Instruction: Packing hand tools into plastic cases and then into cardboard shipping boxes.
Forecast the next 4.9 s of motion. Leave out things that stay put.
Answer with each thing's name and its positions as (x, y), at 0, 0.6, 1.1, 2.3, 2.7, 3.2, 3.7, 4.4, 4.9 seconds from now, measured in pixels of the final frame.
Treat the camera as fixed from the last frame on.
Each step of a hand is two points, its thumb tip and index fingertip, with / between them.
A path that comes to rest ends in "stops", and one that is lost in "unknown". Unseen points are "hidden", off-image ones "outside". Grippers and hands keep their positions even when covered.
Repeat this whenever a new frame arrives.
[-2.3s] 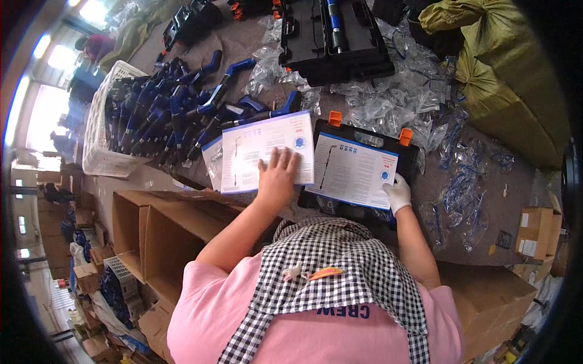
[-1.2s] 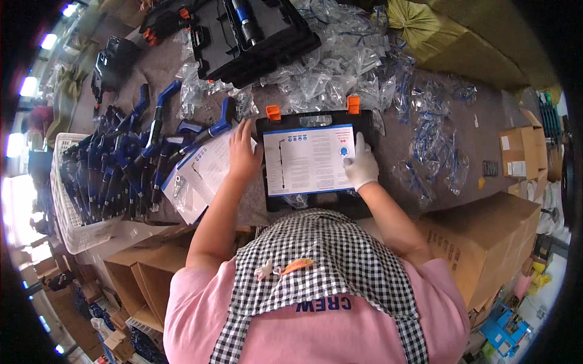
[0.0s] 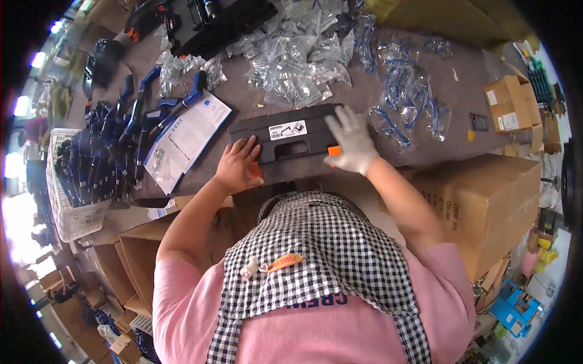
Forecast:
black plastic tool case: (287, 141) (292, 138) (288, 131) (233, 261) (202, 259) hidden hidden hidden hidden
black plastic tool case: (215, 15) (215, 15) (215, 15) (215, 15) (224, 3) (228, 13) (215, 15) (319, 105) (295, 93)
black plastic tool case: (234, 32) (234, 32) (234, 32) (234, 32) (252, 32) (252, 48) (232, 61) hidden hidden
black plastic tool case: (240, 39) (240, 39) (240, 39) (240, 39) (256, 39) (257, 54) (237, 65) hidden hidden
left hand: (262, 185)/(262, 144) (259, 167)/(258, 141) (298, 154)/(294, 146) (222, 242)/(220, 241) (186, 261)/(185, 265) (158, 58)/(163, 60) (248, 3)/outside (290, 150)/(299, 139) (294, 150)/(286, 132)
right hand: (336, 160)/(333, 125) (338, 151)/(319, 128) (355, 159)/(361, 133) (250, 163)/(246, 157) outside outside (245, 3)/(245, 10) (319, 141)/(309, 133) (306, 158)/(309, 156)

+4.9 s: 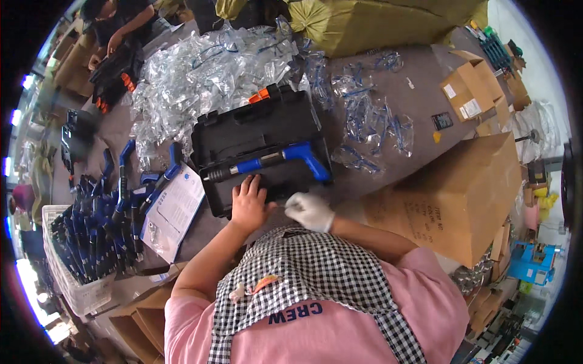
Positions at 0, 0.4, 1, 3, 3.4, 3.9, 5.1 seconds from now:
black plastic tool case: (262, 150) (247, 145) (243, 145) (243, 145) (231, 148) (228, 144) (246, 145)
white and blue instruction sheet: (177, 206) (177, 206) (177, 206) (177, 206) (170, 206) (155, 179) (239, 143)
clear bag of metal parts: hidden hidden (164, 130) (231, 175) stops
bagged blue safety glasses: (363, 127) (356, 121) (344, 111) (254, 155) stops
left hand: (273, 205)/(262, 190) (258, 187)/(247, 184) (174, 125)/(164, 133) (227, 182)/(223, 179) (194, 194)/(178, 185) (184, 189)/(184, 185) (192, 148)/(188, 142)
right hand: (286, 212)/(288, 208) (344, 134)/(357, 127) (360, 108)/(349, 103) (279, 144)/(272, 141) (289, 142)/(274, 127) (272, 151)/(264, 121) (273, 137)/(274, 135)

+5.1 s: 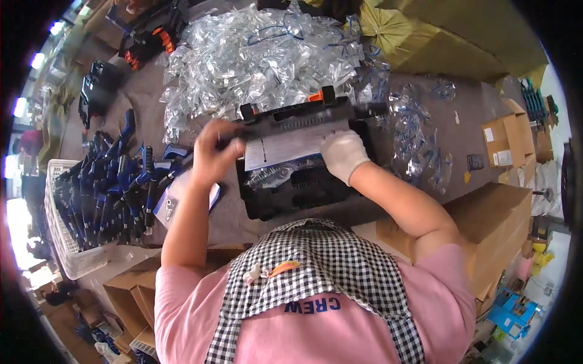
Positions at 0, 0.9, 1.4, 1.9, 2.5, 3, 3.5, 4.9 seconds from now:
black plastic tool case: (301, 150) (302, 150) (306, 145) (254, 180) (184, 308) (247, 277) hidden hidden
left hand: (241, 141)/(236, 131) (264, 194)/(267, 152) (279, 182)/(274, 147) (281, 218)/(271, 212) (199, 321)/(201, 324) (248, 290)/(244, 289) (188, 307)/(188, 312) (274, 70)/(265, 68)
right hand: (327, 146)/(327, 143) (355, 157)/(334, 131) (356, 161)/(343, 131) (389, 161)/(393, 144) (278, 204)/(264, 206) (262, 207)/(249, 207) (262, 206)/(251, 204) (383, 195)/(400, 179)

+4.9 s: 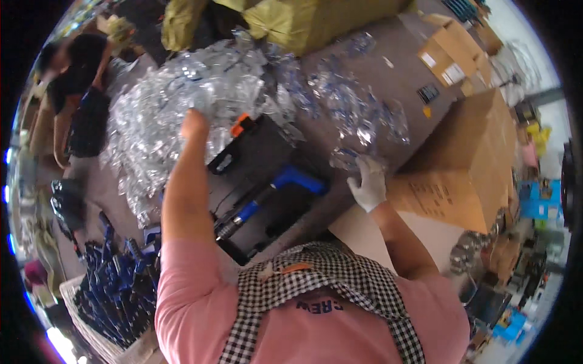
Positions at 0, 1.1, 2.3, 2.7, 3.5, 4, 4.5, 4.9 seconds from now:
clear bag of metal parts: (195, 107) (249, 226) (240, 240) stops
bagged blue safety glasses: (353, 161) (249, 183) (279, 207) (270, 212) stops
left hand: (200, 115)/(192, 117) (263, 231)/(248, 223) (276, 208)/(271, 195) (257, 219)/(245, 209) (198, 190)/(190, 188) (209, 256)/(192, 252) (211, 263)/(196, 252) (211, 266)/(198, 256)
right hand: (350, 181)/(358, 157) (272, 177)/(259, 165) (296, 207)/(278, 196) (293, 199)/(279, 195) (283, 194)/(268, 185) (300, 182)/(289, 176) (295, 193)/(285, 191) (292, 199)/(282, 196)

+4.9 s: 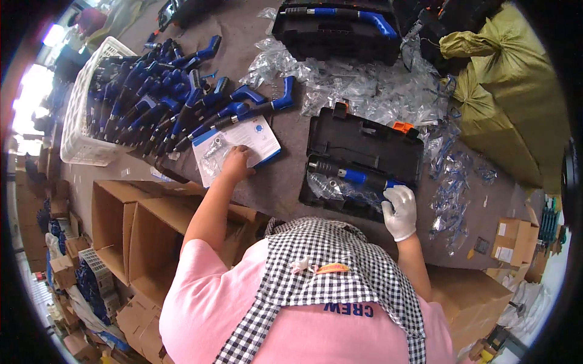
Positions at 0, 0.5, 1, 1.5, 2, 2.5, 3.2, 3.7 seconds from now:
white and blue instruction sheet: (237, 149) (236, 148) (230, 149) (230, 149) (236, 150) (234, 148) (243, 148) (235, 124)
left hand: (251, 172)/(252, 154) (246, 161)/(244, 159) (283, 158)/(284, 159) (303, 158)/(289, 152) (256, 169)/(253, 155) (248, 162)/(242, 162) (276, 169)/(253, 138) (216, 126)/(214, 128)
right hand: (386, 202)/(387, 194) (379, 202)/(380, 194) (380, 202)/(381, 195) (381, 200)/(380, 193) (375, 201)/(375, 194) (384, 199)/(385, 191) (391, 206)/(395, 196) (386, 195)/(386, 185)

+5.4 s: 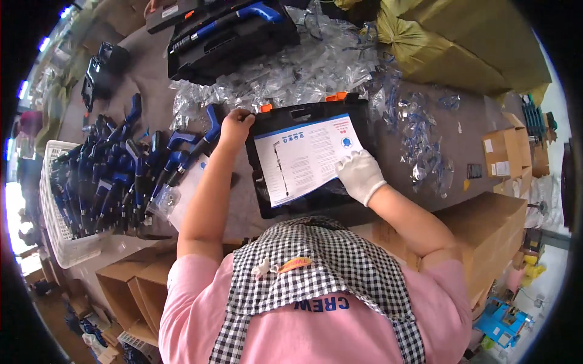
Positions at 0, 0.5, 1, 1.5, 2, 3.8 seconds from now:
black plastic tool case: (310, 157) (311, 158) (314, 177) (310, 181) (312, 175) (210, 295)
left hand: (253, 118)/(249, 113) (236, 127)/(235, 120) (274, 215)/(268, 203) (290, 226)/(285, 184) (277, 209)/(284, 182) (197, 279)/(192, 280)
right hand: (344, 171)/(345, 172) (337, 179)/(334, 173) (340, 178)/(342, 163) (359, 203)/(345, 165) (360, 184)/(345, 167) (289, 190)/(286, 186)

